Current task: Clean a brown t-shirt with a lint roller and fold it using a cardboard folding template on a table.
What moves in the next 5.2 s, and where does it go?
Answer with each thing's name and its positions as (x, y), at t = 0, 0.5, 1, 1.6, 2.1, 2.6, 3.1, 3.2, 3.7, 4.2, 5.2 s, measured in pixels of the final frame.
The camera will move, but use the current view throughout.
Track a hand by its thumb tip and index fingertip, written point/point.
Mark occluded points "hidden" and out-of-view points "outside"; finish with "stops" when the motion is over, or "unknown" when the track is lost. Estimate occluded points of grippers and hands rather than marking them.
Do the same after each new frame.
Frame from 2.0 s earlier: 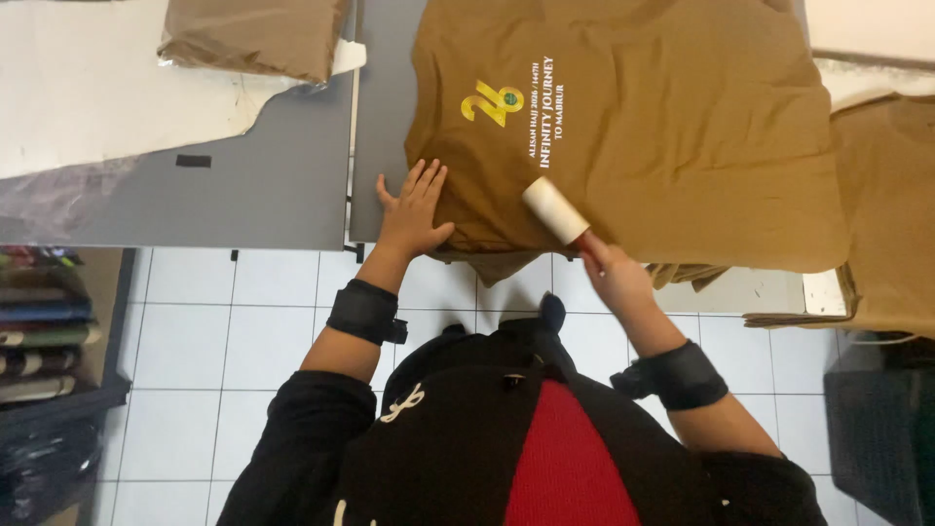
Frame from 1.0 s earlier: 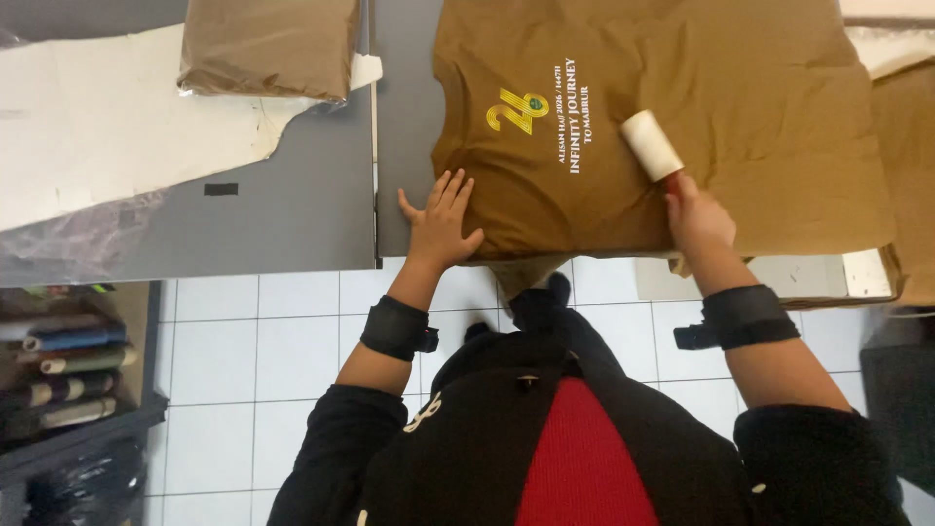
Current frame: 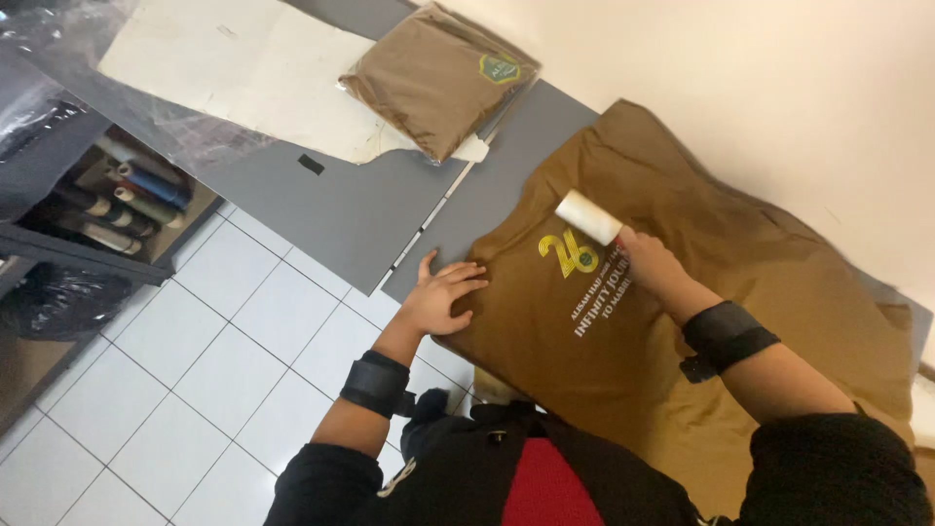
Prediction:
lint roller with red handle: (602, 226) (563, 266) (729, 367) (765, 431) outside outside stops
left hand: (467, 316)/(484, 284) (466, 315)/(482, 286) (475, 288)/(482, 275) (456, 282)/(471, 267) (457, 276)/(463, 257) (453, 280)/(456, 257) (460, 279)/(465, 257) (461, 280)/(466, 259) (498, 342)/(497, 317) (373, 301)/(384, 294) (326, 135)/(327, 133)
right hand: (623, 252)/(618, 244) (595, 288)/(587, 280) (725, 419)/(739, 400) (808, 488)/(806, 473) outside outside outside outside (731, 456)/(734, 421) (699, 437)/(744, 417) (612, 421)/(657, 409)

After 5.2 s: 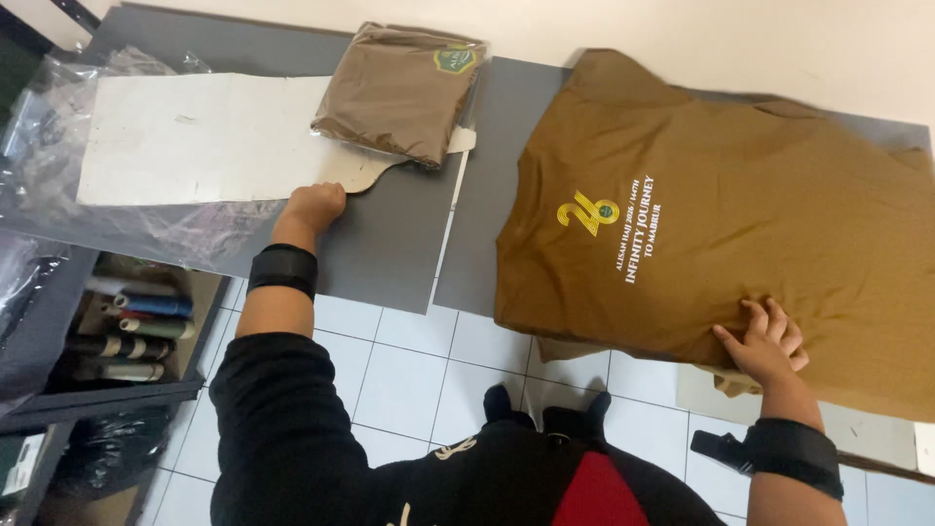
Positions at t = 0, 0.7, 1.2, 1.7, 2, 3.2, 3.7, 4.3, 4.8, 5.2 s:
white cardboard folding template: (248, 139) (252, 141) (230, 132) (328, 102) (482, 204) (725, 251) (725, 259) (698, 250) (688, 232) (691, 240)
folded brown shirt in plastic bag: (400, 92) (400, 92) (395, 89) (481, 118) stops
left hand: (330, 196)/(331, 194) (352, 200)/(348, 186) (299, 151)/(299, 152) (224, 100)/(216, 83) (531, 223)/(550, 211) (528, 280)/(519, 253) (540, 275)/(514, 226) (531, 265)/(513, 230) (534, 291)/(504, 253) (536, 297)/(528, 264)
right hand: (713, 332)/(747, 303) (709, 330)/(745, 301) (705, 329)/(739, 301) (699, 313)/(729, 286) (671, 327)/(639, 304) (860, 297)/(887, 249) (734, 334)/(732, 294) (721, 326)/(716, 284) (654, 283)/(643, 232) (592, 273)/(557, 201)

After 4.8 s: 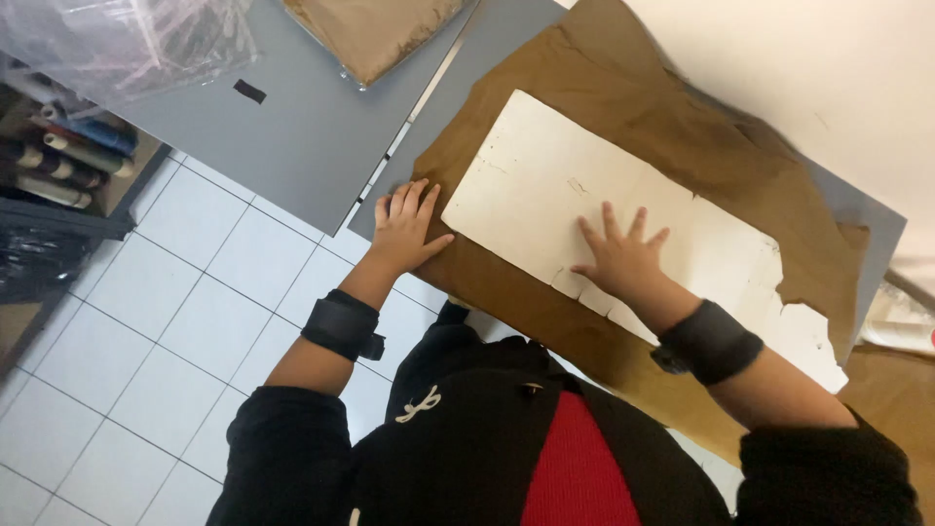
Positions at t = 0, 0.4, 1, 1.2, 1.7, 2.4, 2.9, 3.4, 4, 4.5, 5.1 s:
brown t-shirt with 26 print: (628, 234) (628, 234) (628, 234) (628, 234) (628, 234) (628, 234) (628, 234) (628, 234) (662, 261) (643, 295) (667, 310)
white cardboard folding template: (628, 234) (624, 243) (628, 248) (626, 246) (631, 249) (664, 247) stops
left hand: (450, 239)/(433, 188) (447, 245)/(453, 209) (450, 237)/(453, 213) (449, 236)/(452, 212) (449, 237)/(454, 205) (453, 235)/(457, 201) (439, 252)/(420, 241) (445, 292)/(437, 268) (452, 354)/(447, 339) (411, 404)/(412, 400) (359, 163)/(391, 155)
right hand: (573, 273)/(584, 218) (515, 242)/(510, 152) (514, 238)/(511, 158) (528, 221)/(510, 157) (536, 210)/(529, 139) (540, 202)/(533, 140) (785, 345)/(809, 315) (780, 480)/(783, 479) (778, 480)/(771, 472) (753, 458)/(765, 451) (910, 437)/(913, 423)

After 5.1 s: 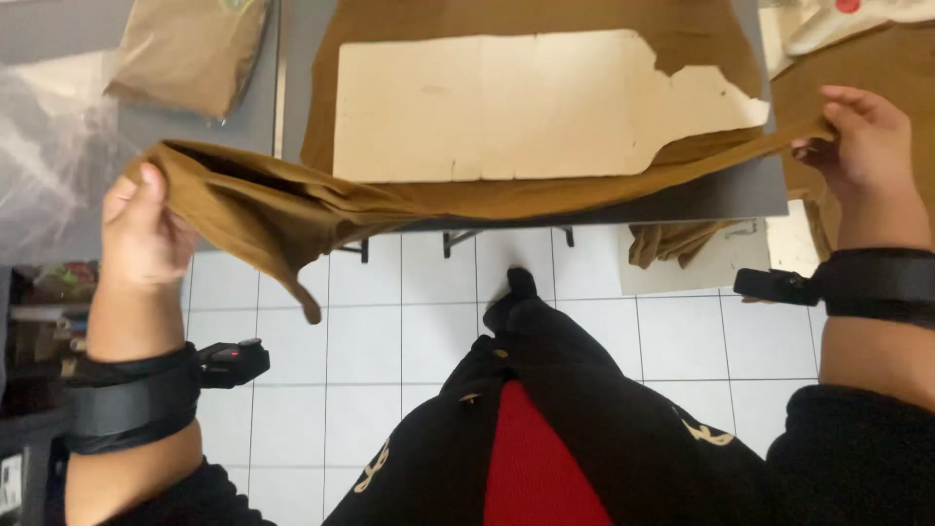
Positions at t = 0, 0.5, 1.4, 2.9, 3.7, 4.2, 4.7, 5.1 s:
brown t-shirt with 26 print: (526, 146) (554, 132) (582, 105) (574, 131) (585, 104) (581, 114) (578, 122) (575, 127)
left hand: (151, 175)/(184, 159) outside (431, 224)/(431, 193) (445, 215)/(433, 190) (446, 195)/(435, 174) (445, 197)/(420, 159) (410, 192)/(378, 153) (379, 195)/(388, 183)
right hand: (830, 115)/(824, 100) (791, 109)/(775, 111) (736, 193)/(769, 158) (818, 138)/(813, 133) (806, 4)/outside unknown

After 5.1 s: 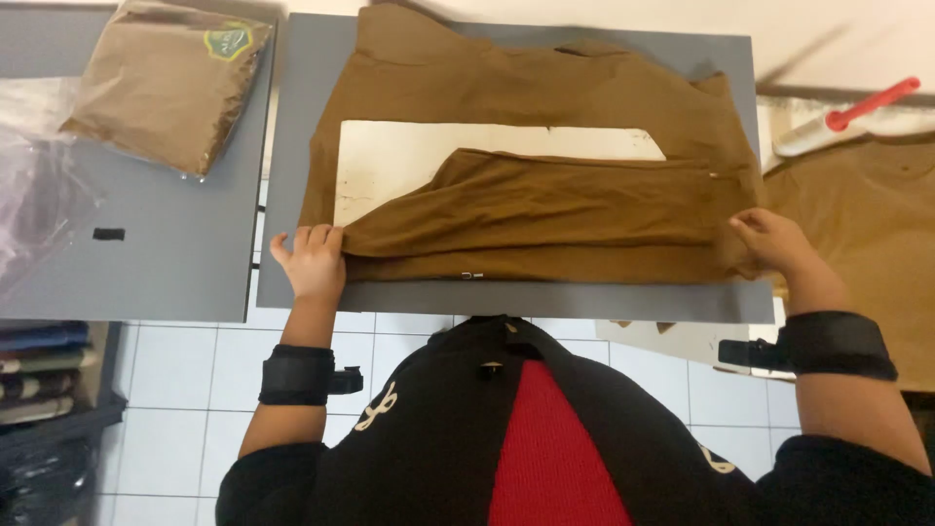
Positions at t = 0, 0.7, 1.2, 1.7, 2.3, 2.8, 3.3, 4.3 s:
brown t-shirt with 26 print: (541, 175) (543, 171) (520, 169) (536, 174) (536, 174) (536, 174) (536, 174) (526, 204)
left hand: (330, 246)/(340, 235) (356, 247)/(338, 220) (356, 237)/(350, 228) (353, 232)/(353, 217) (360, 225)/(362, 206) (352, 223)/(342, 193) (391, 234)/(378, 187) (400, 61)/(388, 38)
right hand: (730, 226)/(734, 219) (655, 198)/(671, 185) (438, 165)/(459, 153) (473, 135)/(492, 125) (586, 145)/(578, 123) (585, 151)/(570, 135) (629, 153)/(617, 124) (687, 108)/(691, 91)

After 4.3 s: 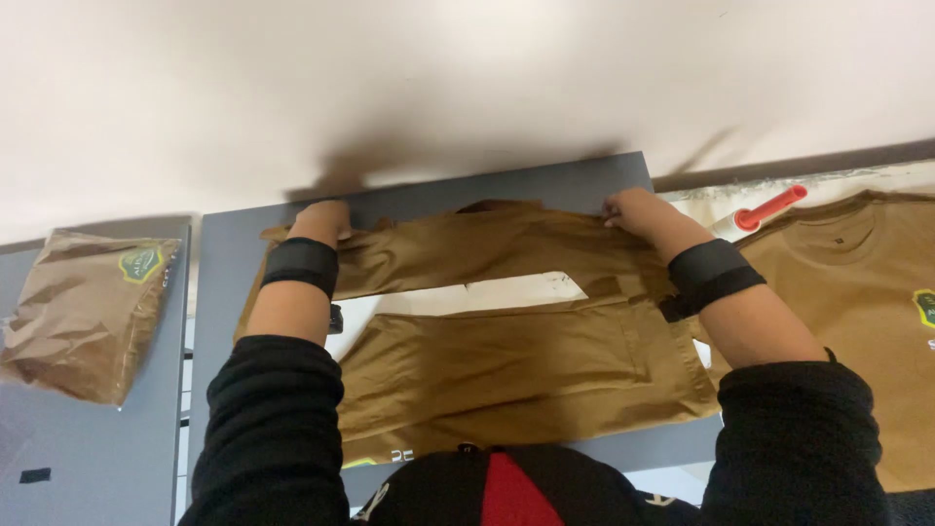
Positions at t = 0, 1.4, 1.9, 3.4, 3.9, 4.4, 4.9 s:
brown t-shirt with 26 print: (489, 329) (504, 332) (515, 336) (519, 312) stops
left hand: (353, 234)/(342, 216) (404, 385)/(381, 321) (379, 374)/(370, 351) (434, 295)/(432, 279) (433, 297)/(439, 282) (424, 295)/(425, 272) (349, 223)/(335, 200)
right hand: (607, 229)/(607, 214) (659, 355)/(672, 331) (693, 328)/(703, 306) (620, 286)/(612, 267) (608, 282)/(596, 259) (611, 280)/(607, 275) (640, 253)/(626, 233)

